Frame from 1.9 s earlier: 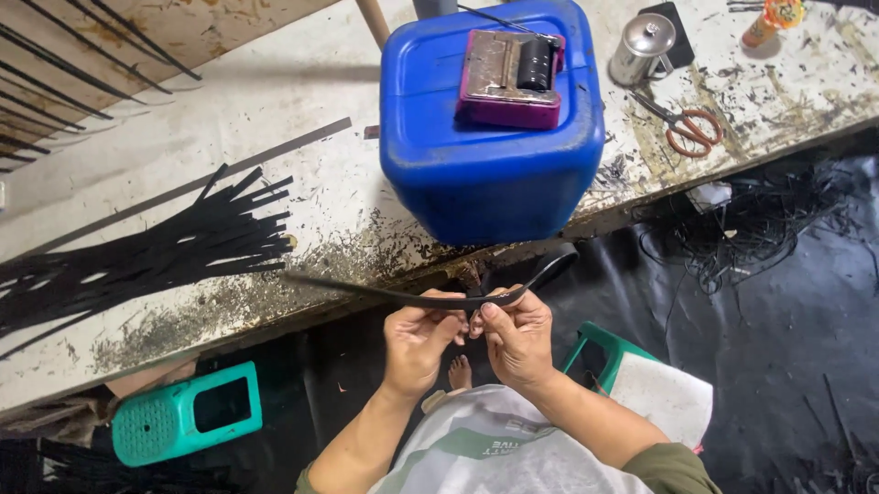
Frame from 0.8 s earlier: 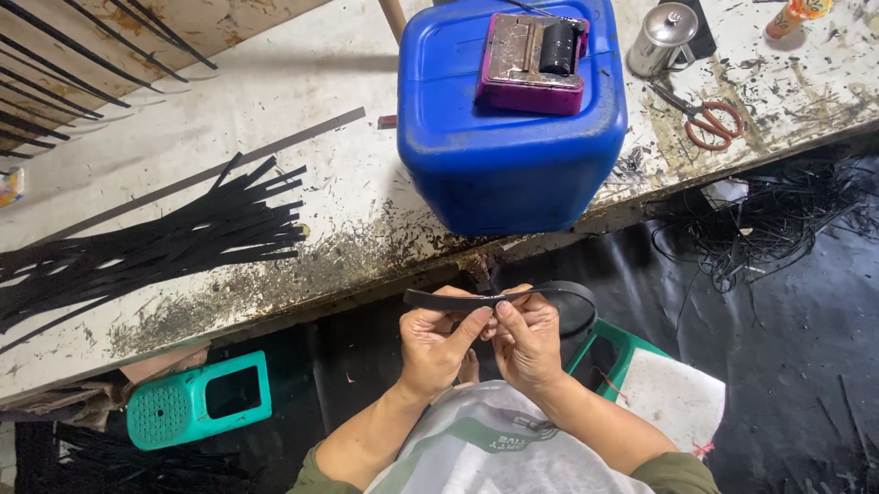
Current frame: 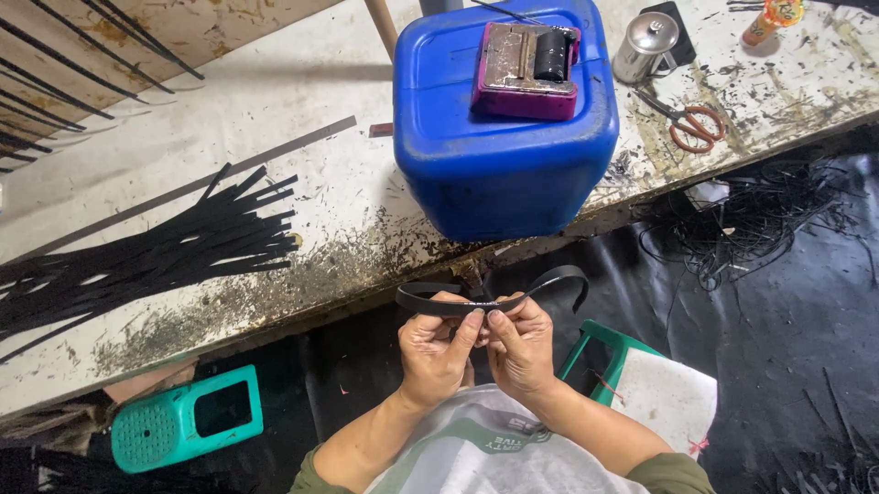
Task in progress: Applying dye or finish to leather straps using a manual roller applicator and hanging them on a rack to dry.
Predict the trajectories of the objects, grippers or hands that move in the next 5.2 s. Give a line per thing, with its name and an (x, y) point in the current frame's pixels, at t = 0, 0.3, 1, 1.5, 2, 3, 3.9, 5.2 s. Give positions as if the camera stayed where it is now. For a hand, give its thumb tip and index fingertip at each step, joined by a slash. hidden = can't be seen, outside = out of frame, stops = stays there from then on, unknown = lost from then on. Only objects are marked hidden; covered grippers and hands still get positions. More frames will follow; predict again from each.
black leather strap: (481, 306) (461, 309) (482, 294) (499, 265) (497, 266) (505, 280) (470, 283) (467, 285)
thin black applicator stick: (510, 14) (510, 14) (517, 7) (507, 15) outside (626, 64) (532, 293) (517, 298)
left hand: (479, 311)/(482, 314) (467, 316)/(466, 322) (485, 300)/(485, 297) (510, 267)/(510, 270) (510, 270)/(509, 268) (517, 284)/(518, 282) (484, 280)/(483, 277) (482, 282)/(479, 276)
right hand: (489, 310)/(496, 320) (493, 331)/(492, 340) (524, 14)/(535, 17) (520, 18)/(525, 9) outside (638, 78)/(627, 67) (544, 313)/(548, 307) (528, 315)/(531, 310)

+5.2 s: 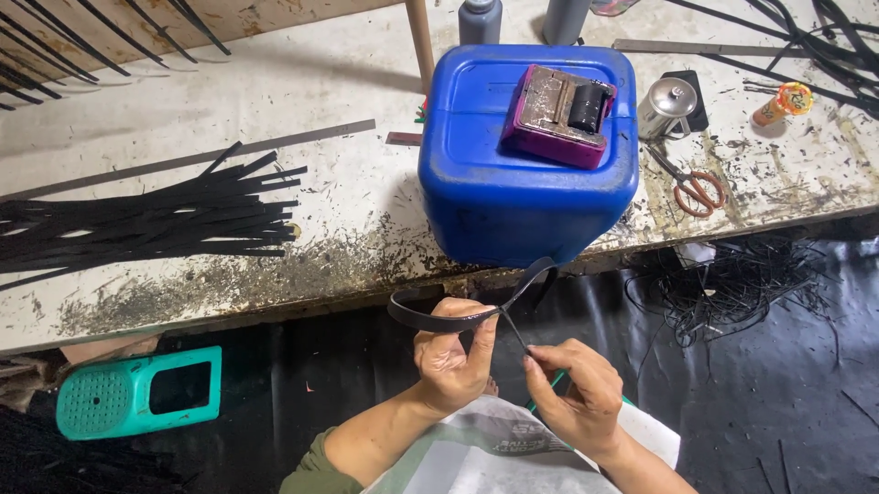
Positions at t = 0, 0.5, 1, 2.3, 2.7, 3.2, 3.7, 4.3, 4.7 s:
black leather strap: (478, 318) (477, 321) (474, 321) (467, 319) (465, 303) (461, 310) (463, 321) stops
thin black applicator stick: (519, 336) (528, 330) (513, 338) (513, 335) (554, 300) (602, 270) (609, 61) (607, 89) (607, 89)
left hand: (492, 318)/(491, 312) (489, 319)/(488, 312) (486, 319)/(485, 313) (478, 319)/(473, 312) (466, 312)/(465, 317) (458, 320)/(458, 324) (460, 333)/(457, 337) (460, 330)/(460, 330) (466, 343)/(469, 354)
right hand: (530, 356)/(533, 352) (536, 354)/(539, 348) (526, 359)/(530, 355) (527, 357)/(533, 349) (558, 326)/(564, 321) (616, 275)/(620, 276) (613, 71)/(617, 84) (630, 102)/(630, 133) (492, 331)/(469, 304)

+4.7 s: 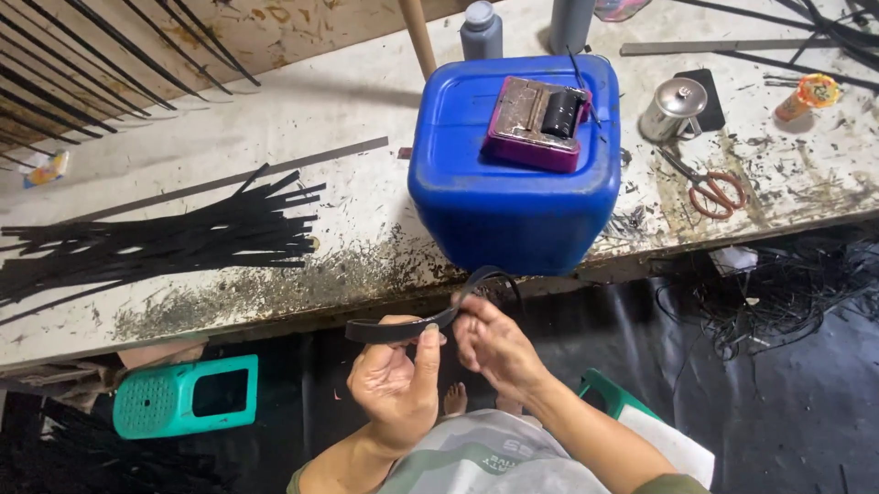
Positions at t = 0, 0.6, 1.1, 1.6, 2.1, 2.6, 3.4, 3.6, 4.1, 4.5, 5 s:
black leather strap: (442, 317) (413, 317) (425, 320) (440, 351) (413, 376) (281, 444) (33, 467) outside outside outside outside
left hand: (432, 331)/(437, 343) (381, 346)/(385, 360) (372, 360)/(376, 374) (348, 382)/(345, 370) (315, 405)/(317, 403) (182, 493)/outside outside outside outside outside outside
right hand: (477, 327)/(459, 303) (492, 316)/(494, 301) (501, 333)/(499, 325) (506, 369)/(503, 364) (471, 389)/(470, 388) (324, 444)/(326, 443) (61, 451)/(68, 452) outside outside outside outside

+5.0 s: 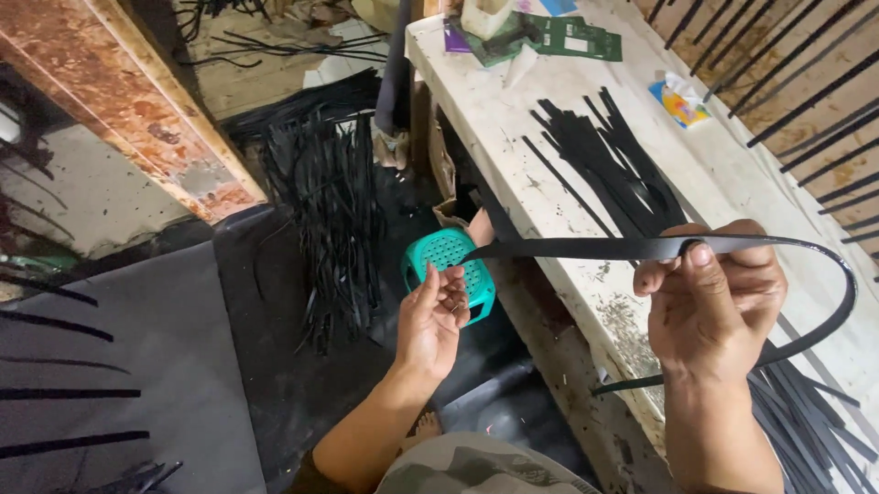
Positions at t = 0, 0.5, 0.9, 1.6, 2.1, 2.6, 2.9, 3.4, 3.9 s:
black leather strap: (721, 243) (694, 206) (698, 209) (819, 113) outside outside outside outside outside
left hand: (429, 268)/(461, 272) (460, 272)/(492, 293) (433, 257)/(455, 267) (448, 206)/(457, 211) (485, 126)/(494, 131) (529, 51)/(540, 56) (556, 19)/(563, 32) outside outside
right hand: (694, 249)/(696, 262) (661, 215)/(665, 223) (674, 215)/(682, 230) (798, 116)/(788, 135) (878, 19)/(875, 55) outside outside outside outside

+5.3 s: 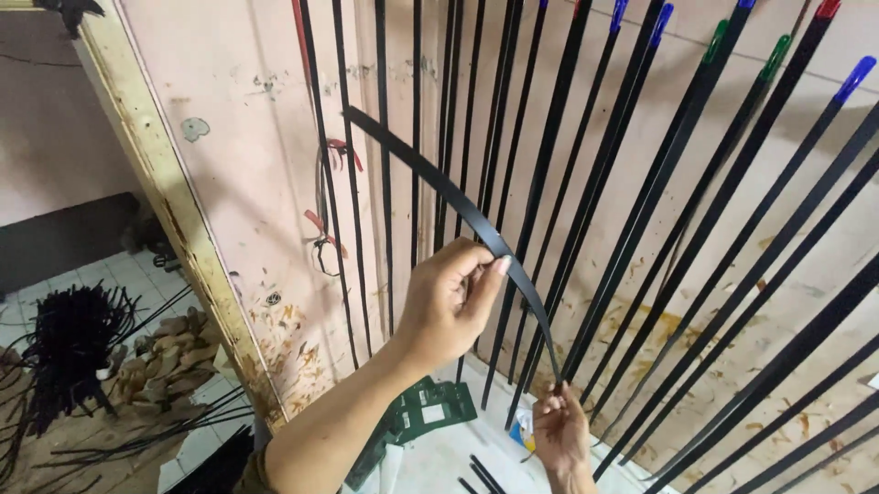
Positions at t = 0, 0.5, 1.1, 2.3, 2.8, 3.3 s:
black leather strap: (547, 329) (550, 295) (547, 287) (517, 252) (538, 269) (625, 295)
left hand: (504, 269)/(507, 274) (538, 240)/(535, 248) (538, 234)/(537, 236) (526, 110)/(520, 116) (569, 135)/(566, 133) (670, 162)/(665, 161)
right hand: (564, 386)/(560, 385) (539, 383)/(527, 399) (548, 289)/(565, 290) (539, 195)/(536, 207) (555, 213)/(565, 220) (784, 218)/(790, 225)

